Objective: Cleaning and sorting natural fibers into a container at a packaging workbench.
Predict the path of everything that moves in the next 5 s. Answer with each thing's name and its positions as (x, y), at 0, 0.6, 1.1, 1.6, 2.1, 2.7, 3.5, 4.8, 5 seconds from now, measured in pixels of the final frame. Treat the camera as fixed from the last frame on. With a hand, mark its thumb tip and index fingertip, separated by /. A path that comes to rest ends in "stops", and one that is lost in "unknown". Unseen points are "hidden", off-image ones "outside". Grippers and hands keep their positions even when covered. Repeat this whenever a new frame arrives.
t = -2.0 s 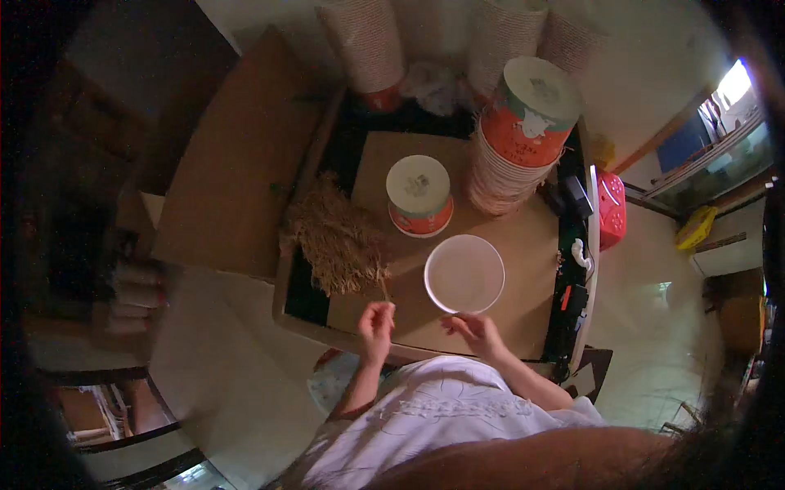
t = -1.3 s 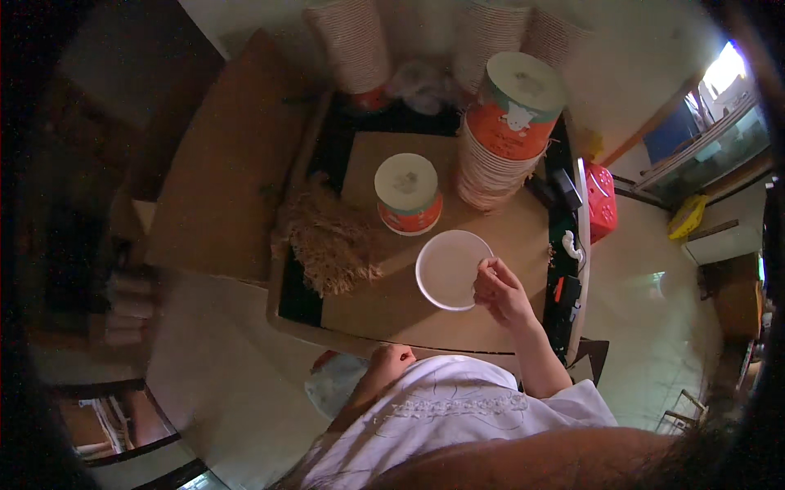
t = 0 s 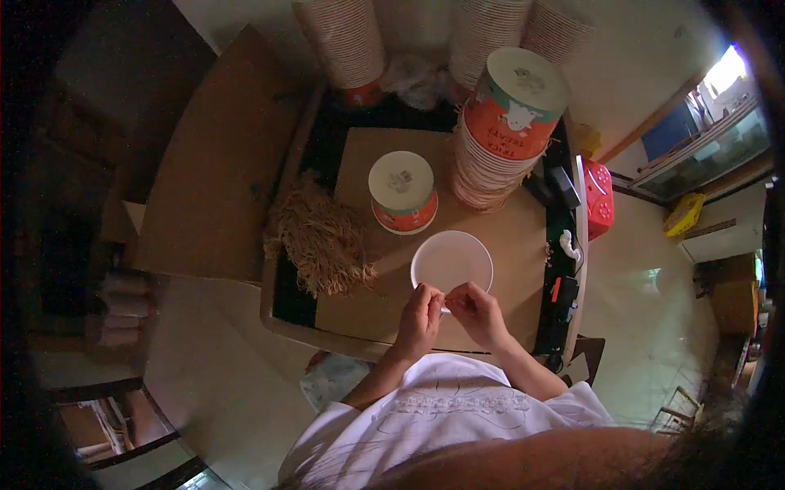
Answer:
orange paper bucket with white interior: (451, 268) (451, 271) (456, 287) (457, 289) (460, 289) (468, 290) (466, 326) stops
single strand of tan twine: (444, 301) (553, 288) (430, 282) (422, 284) (421, 283) (423, 287) (453, 278) (453, 286) (453, 285)
left hand: (440, 297)/(438, 300) (416, 284)/(403, 269) (411, 281)/(410, 271) (411, 286)/(415, 273) (414, 285)/(417, 277) (420, 277)/(424, 278) (452, 273)/(452, 270) (444, 292)/(442, 288) (446, 290)/(446, 284)
right hand: (451, 305)/(451, 301) (578, 258)/(578, 257) (433, 281)/(434, 280) (429, 280)/(431, 282) (428, 281)/(429, 281) (407, 344)/(404, 334) (455, 281)/(458, 282) (459, 276)/(460, 277) (458, 274)/(458, 275)

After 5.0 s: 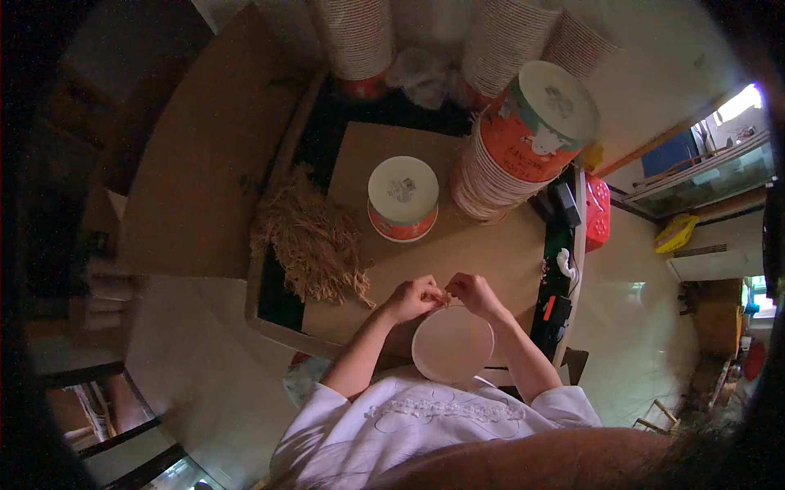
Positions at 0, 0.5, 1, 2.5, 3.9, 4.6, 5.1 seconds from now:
right hand: (452, 287)/(452, 288) (452, 285)/(453, 285) (450, 286)/(449, 287) (453, 297)/(453, 294) (444, 304)/(447, 297) stops

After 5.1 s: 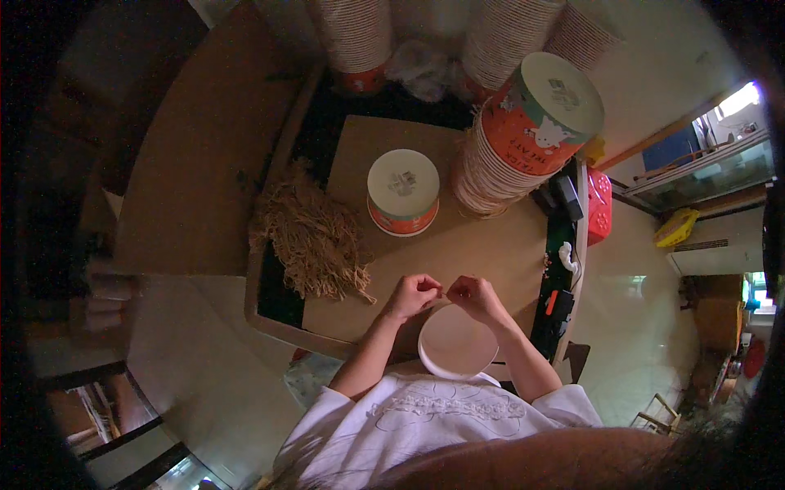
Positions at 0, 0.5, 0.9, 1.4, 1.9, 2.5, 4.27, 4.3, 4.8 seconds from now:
orange paper bucket with white interior: (459, 341) (457, 339) (457, 340) (458, 339) (458, 339) (452, 341) (441, 324) (439, 324) (433, 318)
single strand of tan twine: (443, 296) (443, 288) (441, 284) (447, 280) (456, 287) (461, 300) hidden hidden (513, 322)
left hand: (436, 290)/(440, 287) (434, 288)/(440, 279) (438, 280)/(441, 280) (445, 273)/(442, 274) (451, 273)/(450, 272) (435, 275)/(435, 272) (410, 317)/(403, 298) (405, 317)/(400, 300) (415, 284)/(427, 278)
right hand: (450, 295)/(452, 293) (450, 286)/(451, 286) (448, 286)/(447, 286) (454, 281)/(454, 282) (460, 274)/(458, 281) (462, 297)/(460, 301) (499, 297)/(494, 301) (507, 293)/(501, 297) (578, 290)/(574, 293)

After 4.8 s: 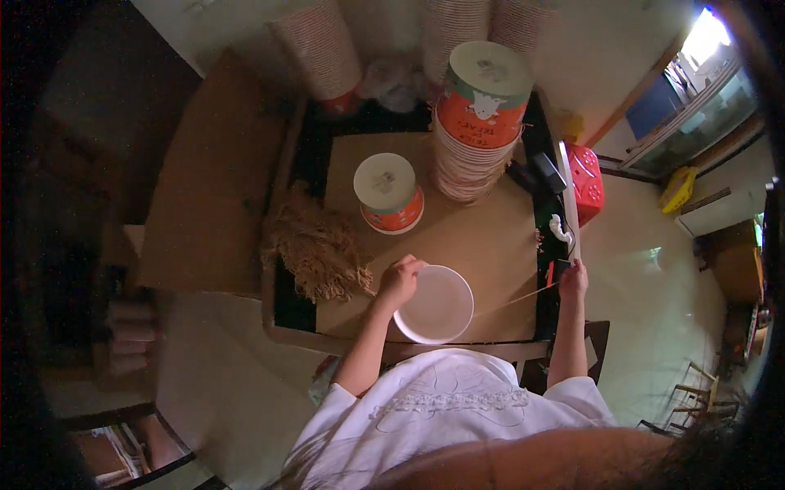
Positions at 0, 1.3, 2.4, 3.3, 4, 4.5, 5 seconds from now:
orange paper bucket with white interior: (433, 304) (442, 309) (456, 305) (461, 324) (461, 322) (446, 322) (450, 325)
single strand of tan twine: (516, 300) (417, 298) (417, 306) (447, 279) (447, 281) stops
left hand: (411, 274)/(421, 267) (395, 299)/(400, 288) (414, 285)/(415, 285) (448, 280)/(446, 278) (441, 282)/(441, 282) stops
right hand: (573, 256)/(570, 260) (425, 300)/(423, 301) (421, 328)/(417, 321) (448, 274)/(450, 277) stops

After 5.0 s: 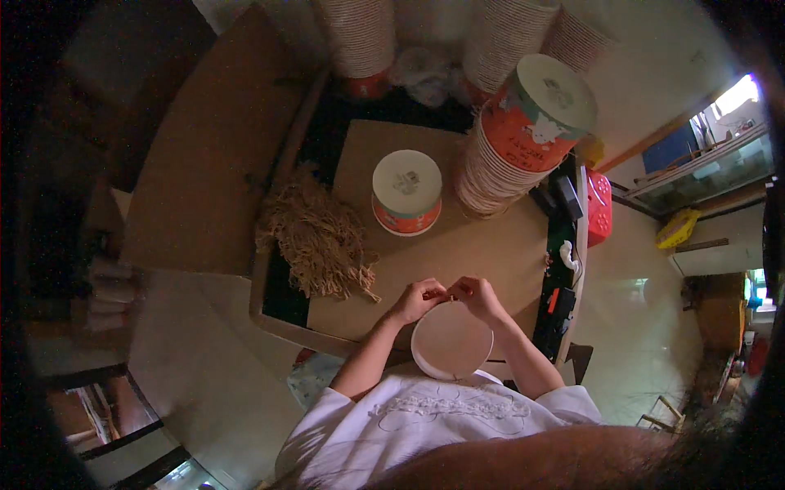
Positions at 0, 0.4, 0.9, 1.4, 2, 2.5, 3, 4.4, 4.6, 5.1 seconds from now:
single strand of tan twine: (450, 298) (448, 299) (448, 299) (443, 299) (447, 355) (444, 355) (444, 355) (440, 357) (447, 345) (444, 297)
left hand: (447, 297)/(446, 296) (445, 300)/(445, 297) (444, 299)/(446, 296) (437, 292)/(442, 294) (432, 295)/(436, 295) (428, 296)/(433, 293) (434, 299)/(434, 295) (433, 303)/(430, 300) (429, 300)/(430, 291) (432, 285)/(429, 285)
right hand: (456, 290)/(452, 292) (455, 291)/(453, 292) (454, 290)/(453, 289) (450, 297)/(449, 295) (451, 307)/(445, 297) (443, 295)/(441, 293) (442, 296)/(442, 293) (439, 300)/(437, 293) (446, 294)/(443, 288) (447, 293)/(445, 295)

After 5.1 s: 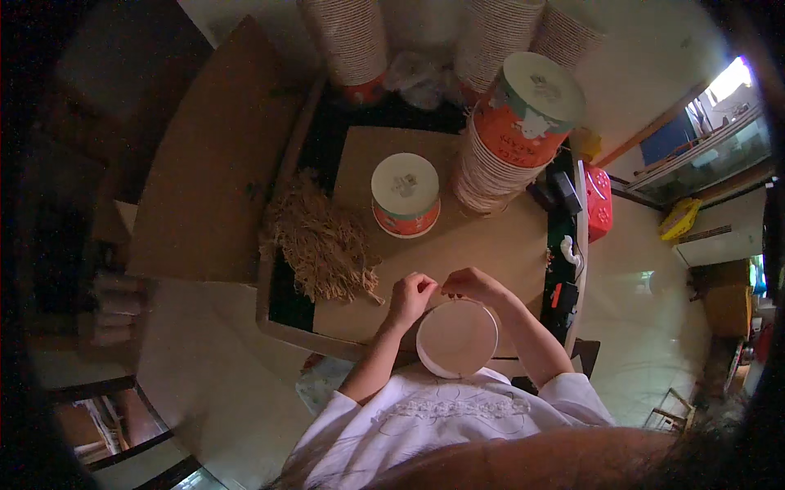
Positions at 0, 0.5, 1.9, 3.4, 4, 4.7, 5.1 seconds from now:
orange paper bucket with white interior: (456, 338) (452, 342) (446, 340) (443, 333) (461, 328) (568, 86) (547, 90)
left hand: (433, 285)/(431, 286) (440, 293)/(441, 289) (444, 287)/(442, 289) (428, 289)/(424, 287) (461, 325)/(467, 315) (423, 288)/(423, 279) (419, 286)/(420, 280)
right hand: (449, 292)/(447, 295) (453, 302)/(450, 305) (453, 292)/(451, 300) (473, 312)/(471, 312) (492, 304)/(478, 286) (632, 130)/(635, 111) (608, 127)/(608, 105)

